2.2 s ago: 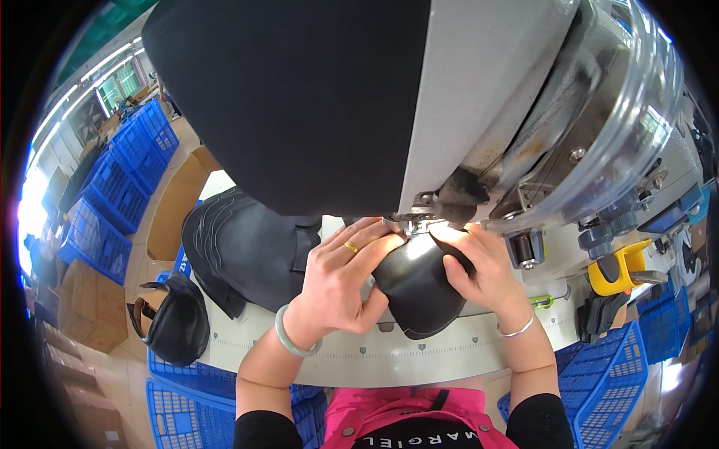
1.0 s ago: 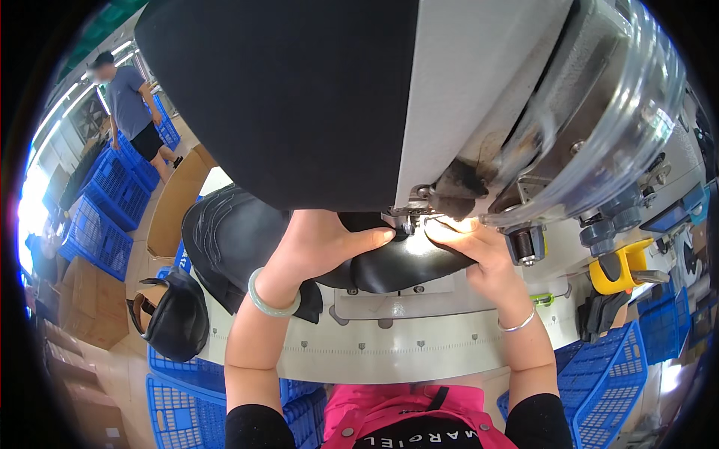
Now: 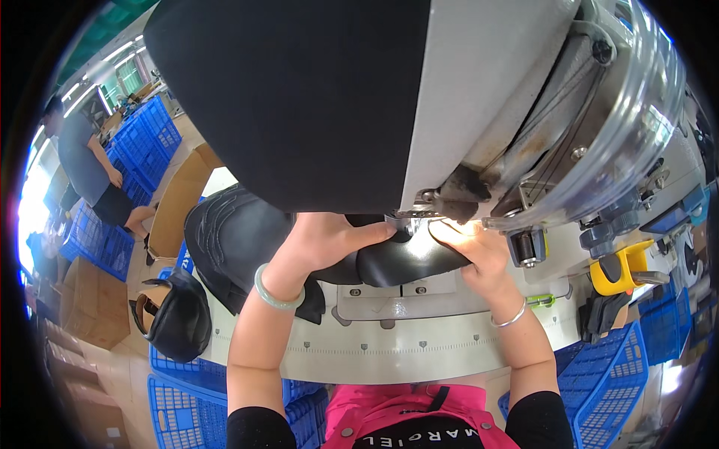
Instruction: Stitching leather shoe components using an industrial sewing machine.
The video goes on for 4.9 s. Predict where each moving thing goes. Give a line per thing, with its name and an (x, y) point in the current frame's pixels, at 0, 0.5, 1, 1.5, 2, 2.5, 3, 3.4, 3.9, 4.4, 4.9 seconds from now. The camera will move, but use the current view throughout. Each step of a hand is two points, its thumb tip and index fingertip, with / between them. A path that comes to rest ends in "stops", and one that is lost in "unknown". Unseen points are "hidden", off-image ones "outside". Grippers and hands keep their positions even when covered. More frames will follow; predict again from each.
black leather shoe upper: (391, 256) (383, 256) (412, 291) (419, 288) (430, 301) (427, 297) (426, 300) (426, 298) (406, 294) (346, 265) (338, 258)
left hand: (389, 229)/(387, 194) (330, 238)/(365, 225) (377, 303)/(410, 285) (389, 310)/(414, 286) (395, 305)/(413, 282) (393, 288)/(410, 263) (391, 301)/(411, 282) (393, 299)/(413, 280) (380, 279)/(402, 261) (400, 305)/(412, 269) (394, 284)/(404, 265)
right hand: (453, 250)/(447, 237) (451, 248)/(446, 234) (446, 254)/(440, 237) (461, 237)/(470, 215) (452, 279)/(439, 278) (451, 261)/(444, 262) (454, 266)/(446, 274) (449, 280)/(453, 296) (439, 274)/(443, 293) (426, 266)/(422, 288) (459, 264)/(443, 250)

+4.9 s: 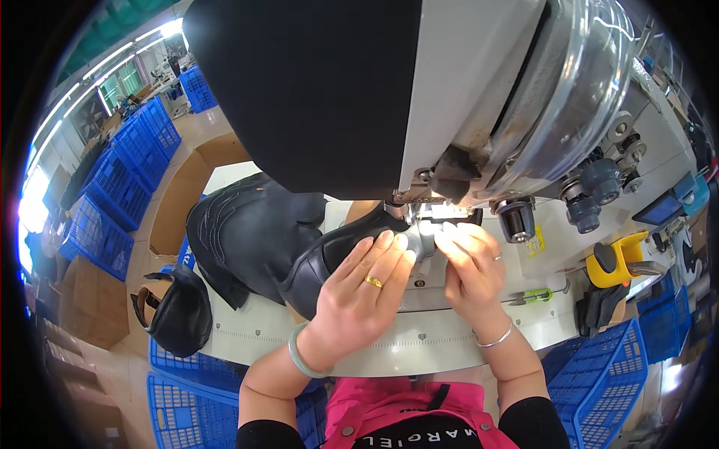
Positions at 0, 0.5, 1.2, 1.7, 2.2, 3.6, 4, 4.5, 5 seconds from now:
black leather shoe upper: (339, 249) (325, 216) (359, 231) (334, 309) (350, 344) (398, 352) (415, 356) (412, 346) (411, 347)
green thread snips: (531, 296) (531, 296) (531, 296) (531, 296) (521, 298) (439, 304) (386, 335) (404, 291) (395, 293)
left hand: (394, 274)/(403, 254) (376, 236)/(389, 224) (358, 236)/(332, 220) (307, 326)/(305, 296) (348, 364)/(345, 323) (315, 306)/(326, 292) (379, 284)/(376, 297) (380, 292)/(384, 287) (385, 294)/(387, 292)
right hand: (456, 256)/(441, 242) (453, 253)/(438, 227) (473, 254)/(469, 212) (387, 360)/(384, 346) (522, 304)/(518, 295) (428, 313)/(441, 301) (388, 336)/(383, 324) (400, 301)/(414, 294) (395, 298)/(411, 295)

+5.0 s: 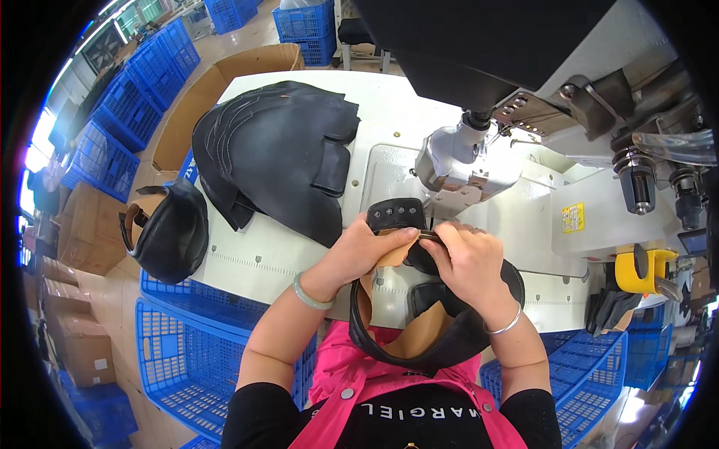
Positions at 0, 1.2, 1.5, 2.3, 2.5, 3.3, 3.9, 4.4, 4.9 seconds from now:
black leather shoe upper: (433, 301) (437, 313) (441, 298) (459, 226) (469, 224) (478, 216) (474, 216) (470, 206) (476, 212)
green thread snips: (434, 236) (518, 229) stops
left hand: (416, 235)/(415, 233) (415, 233)/(424, 209) (390, 259)/(418, 257) (439, 212)/(460, 175) (447, 242)/(473, 200) (443, 242)/(477, 200) (441, 232)/(468, 192) (431, 235)/(446, 210) (433, 218)/(465, 200)
right hand: (424, 242)/(443, 242) (404, 277)/(398, 293) (448, 279)/(429, 277) (498, 188)/(505, 196) (496, 180)/(507, 188) (491, 180)/(500, 187) (495, 178)/(499, 182) (489, 222)/(490, 208) (517, 190)/(522, 187)

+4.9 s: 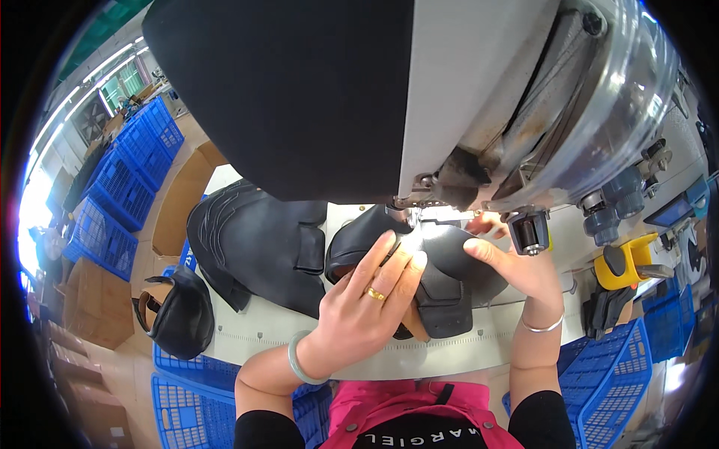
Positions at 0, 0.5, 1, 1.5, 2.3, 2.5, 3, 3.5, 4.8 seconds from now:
black leather shoe upper: (429, 269) (429, 273) (434, 270) (437, 283) (416, 293) (411, 297) (408, 300) (390, 293) (389, 291)
left hand: (389, 284)/(411, 265) (391, 287)/(410, 262) (385, 269)/(404, 246) (387, 303)/(412, 270) (393, 279)/(404, 260) (395, 276)/(403, 262) (385, 283)/(402, 268) (386, 254)/(400, 244) (385, 251)/(400, 237)
right hand: (468, 238)/(473, 234) (459, 249)/(463, 250) (458, 239)/(464, 244) (474, 285)/(424, 253) (448, 282)/(418, 260) (442, 298)/(413, 271) (440, 297)/(410, 269) (428, 276)/(404, 254) (434, 267)/(414, 253)

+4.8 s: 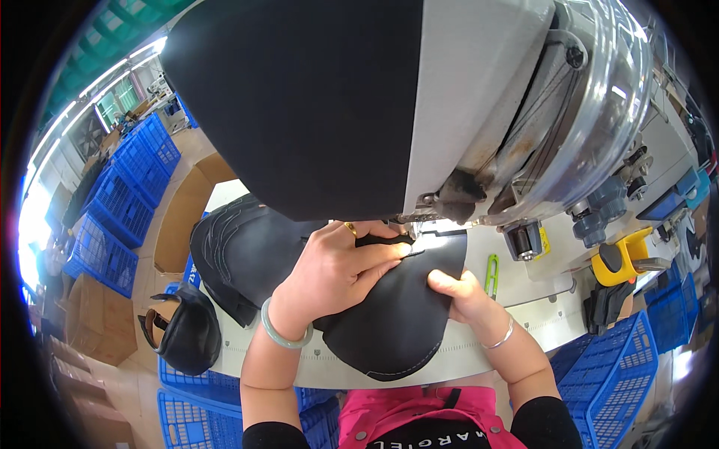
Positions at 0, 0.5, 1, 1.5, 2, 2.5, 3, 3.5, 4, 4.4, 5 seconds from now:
black leather shoe upper: (393, 301) (401, 301) (407, 306) (430, 295) (437, 295) (434, 293) (426, 283) (425, 270) (421, 275) (422, 272) (425, 282)
green thread snips: (492, 276) (492, 276) (492, 285) (492, 290) (501, 284) (489, 270) (470, 293) (454, 280) (453, 278) (451, 276) (495, 291)
left hand: (387, 263)/(401, 248) (388, 262)/(397, 254) (393, 286)/(401, 272) (396, 291)/(418, 272) (394, 264)/(410, 253) (410, 289)/(418, 263) (405, 277)/(407, 268) (418, 288)/(412, 272) (398, 271)/(396, 263) (412, 283)/(413, 274) (408, 295)/(415, 279)
right hand: (435, 275)/(415, 262) (472, 239)/(470, 225) (443, 303)/(448, 313) (504, 295)/(489, 284) (492, 289)/(489, 282) (461, 283)/(474, 286) (432, 300)/(440, 289) (423, 282)/(434, 285) (422, 279)/(434, 283) (420, 278)/(431, 284) (444, 275)/(464, 268)

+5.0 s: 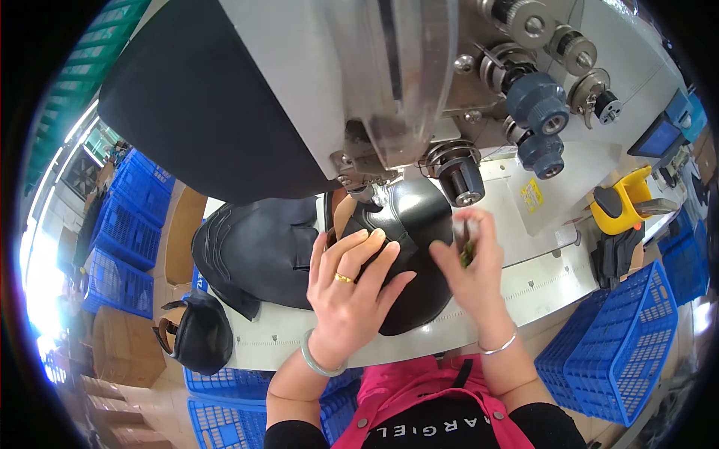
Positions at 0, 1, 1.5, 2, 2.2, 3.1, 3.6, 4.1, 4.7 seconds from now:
green thread snips: (466, 249) (419, 220) (425, 220) (437, 225) (471, 219) hidden hidden hidden hidden
left hand: (390, 265)/(391, 248) (386, 266)/(396, 254) (360, 258)/(353, 226) (351, 218)/(342, 205) (347, 207)/(343, 202) (369, 257)/(390, 232) (378, 262)/(394, 234) stops
right hand: (427, 241)/(448, 230) (404, 229)/(419, 218) (415, 221)/(426, 214) (411, 231)/(428, 228) (434, 225)/(453, 226) (519, 213)/(523, 207) (696, 145)/(694, 137) (696, 151)/(698, 145) (688, 165)/(688, 152)

